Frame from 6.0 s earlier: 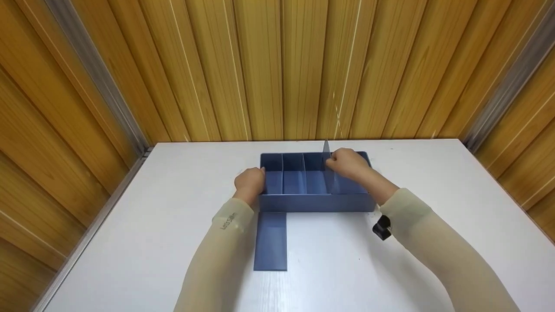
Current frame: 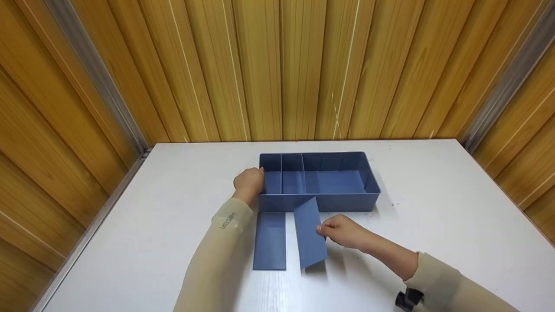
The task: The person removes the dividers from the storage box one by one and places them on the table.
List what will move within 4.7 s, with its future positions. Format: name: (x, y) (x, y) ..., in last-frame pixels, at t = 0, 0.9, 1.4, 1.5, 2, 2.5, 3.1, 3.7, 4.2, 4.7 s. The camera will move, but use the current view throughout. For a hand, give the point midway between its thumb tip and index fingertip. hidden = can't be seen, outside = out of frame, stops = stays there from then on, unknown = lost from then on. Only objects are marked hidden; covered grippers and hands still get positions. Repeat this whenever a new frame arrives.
blue plastic divider: (310, 233) (303, 236) (301, 236) (301, 236) (299, 236) (299, 236) (301, 238) stops
right hand: (327, 238) (321, 239) (317, 240) (318, 241) (318, 241) (320, 240) (322, 246) (321, 249) stops

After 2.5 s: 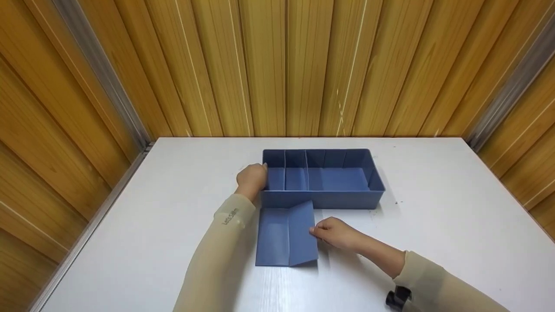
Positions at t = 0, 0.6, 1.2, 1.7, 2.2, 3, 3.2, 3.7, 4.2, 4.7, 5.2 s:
right hand: (322, 237) (325, 243) (323, 246) (324, 247) (323, 248) (324, 248) (324, 248) (325, 247) (326, 246) (328, 223) (329, 192)

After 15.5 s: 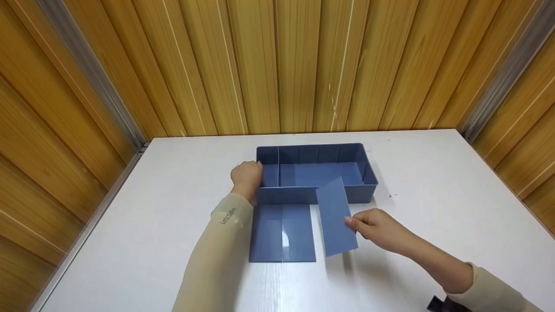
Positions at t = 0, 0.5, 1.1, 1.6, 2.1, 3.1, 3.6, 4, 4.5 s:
blue plastic divider: (336, 217) (332, 226) (330, 229) stops
right hand: (359, 231) (353, 237) (348, 240) (346, 239) (346, 239) (347, 238) (350, 241) (350, 244) (350, 245)

